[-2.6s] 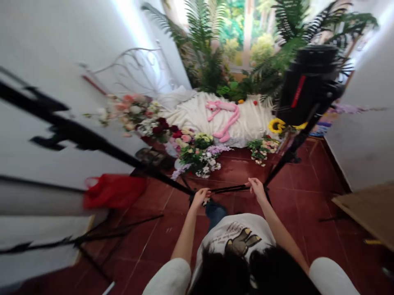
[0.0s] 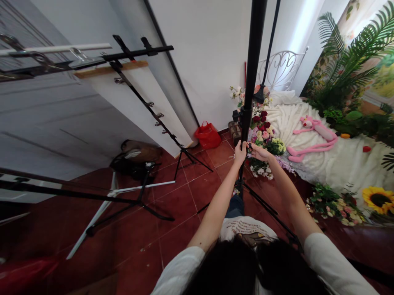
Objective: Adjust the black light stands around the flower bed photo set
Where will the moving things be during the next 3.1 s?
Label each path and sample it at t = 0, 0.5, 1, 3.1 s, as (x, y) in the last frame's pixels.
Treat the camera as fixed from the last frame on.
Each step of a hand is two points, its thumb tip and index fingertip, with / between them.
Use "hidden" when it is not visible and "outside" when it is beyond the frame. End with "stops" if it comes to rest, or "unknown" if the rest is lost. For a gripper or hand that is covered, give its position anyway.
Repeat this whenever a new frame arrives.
left hand: (245, 141)/(246, 146) (244, 141)/(247, 146) (245, 141)/(246, 146) (234, 140)/(243, 139)
right hand: (249, 145)/(247, 145) (249, 139)/(250, 149) (245, 141)/(247, 145) (232, 138)/(246, 123)

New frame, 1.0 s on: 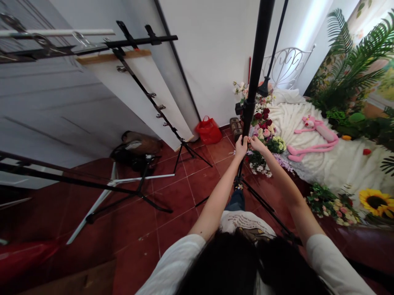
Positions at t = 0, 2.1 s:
left hand: (246, 136)/(247, 141) (235, 135)/(245, 135)
right hand: (246, 137)/(248, 141) (234, 133)/(248, 118)

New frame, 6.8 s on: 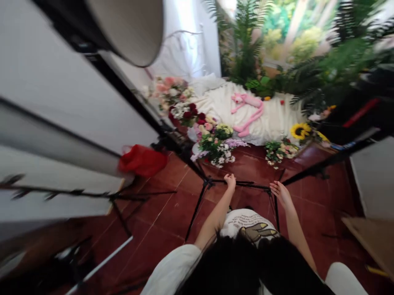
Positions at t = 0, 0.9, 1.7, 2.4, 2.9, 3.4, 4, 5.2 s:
black light stand with red-striped studio lamp: (345, 147) (339, 151) (338, 150) (339, 149) (347, 143) (361, 135) (363, 137) (355, 140)
right hand: (276, 182)/(274, 183) (329, 176)/(327, 177) (322, 177)/(325, 177) (319, 160)/(326, 157) (319, 154)/(321, 155) (334, 142)/(335, 150) (343, 151)/(349, 147) (324, 173)/(329, 177)

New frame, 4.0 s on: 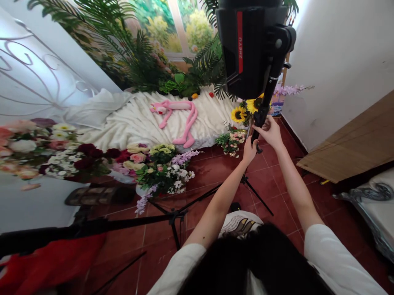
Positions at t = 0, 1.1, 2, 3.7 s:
left hand: (256, 138)/(256, 138) (257, 139)/(257, 140) (257, 139)/(257, 141) (198, 199)/(198, 203)
right hand: (253, 127)/(257, 120) (257, 148)/(261, 150) (259, 151)/(263, 149) (208, 202)/(208, 202)

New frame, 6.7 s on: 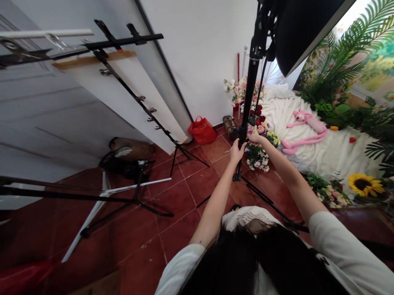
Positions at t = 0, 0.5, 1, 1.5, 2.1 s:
right hand: (246, 136)/(247, 140) (246, 142)/(243, 136) (247, 145)/(246, 139) (249, 141)/(245, 138) (247, 134)/(245, 138)

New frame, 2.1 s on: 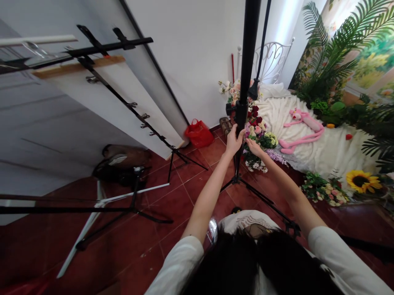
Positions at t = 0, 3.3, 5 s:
tall black light stand with softbox: (242, 107) (264, 160) (264, 160)
left hand: (244, 130)/(243, 127) (280, 195)/(278, 197) outside
right hand: (245, 138)/(243, 142) (308, 214)/(305, 212) outside

